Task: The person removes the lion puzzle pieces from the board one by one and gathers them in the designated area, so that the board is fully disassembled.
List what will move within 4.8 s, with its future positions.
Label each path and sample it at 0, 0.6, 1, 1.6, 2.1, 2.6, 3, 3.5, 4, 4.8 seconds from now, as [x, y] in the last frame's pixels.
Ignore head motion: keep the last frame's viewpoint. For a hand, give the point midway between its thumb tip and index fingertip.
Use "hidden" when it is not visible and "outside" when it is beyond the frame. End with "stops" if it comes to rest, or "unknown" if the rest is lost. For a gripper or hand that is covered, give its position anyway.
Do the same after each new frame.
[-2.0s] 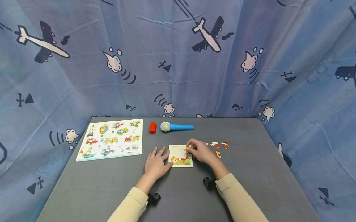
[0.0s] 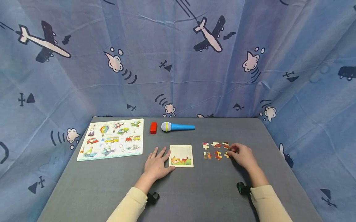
yellow and green corner jigsaw piece: [175, 162] [175, 162] [175, 162] [175, 162] [174, 161] [175, 161] [176, 160] [190, 158] [208, 163] [208, 165]
right hand: [234, 150] [220, 144] [206, 147] [188, 153] [181, 158] [182, 160] [182, 157] [196, 153] [213, 159] [213, 158]

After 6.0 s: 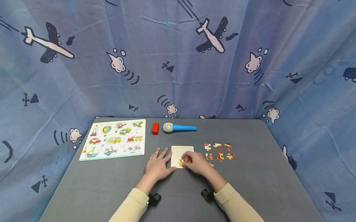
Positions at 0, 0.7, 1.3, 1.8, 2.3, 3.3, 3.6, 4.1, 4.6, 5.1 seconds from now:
orange and green edge jigsaw piece: [182, 163] [182, 163] [202, 159] [219, 165] [221, 167] stops
right hand: [188, 162] [189, 162] [207, 157] [224, 162] [228, 163] [200, 157] [193, 161] [193, 162] [193, 161] [200, 157]

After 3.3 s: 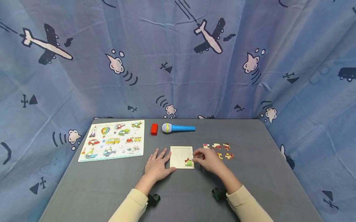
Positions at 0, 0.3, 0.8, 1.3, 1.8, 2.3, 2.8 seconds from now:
green and brown corner jigsaw piece: [189, 163] [189, 162] [189, 162] [189, 161] [194, 159] [221, 162] [232, 165]
right hand: [199, 157] [192, 161] [192, 162] [192, 162] [198, 157] [226, 157] [236, 160]

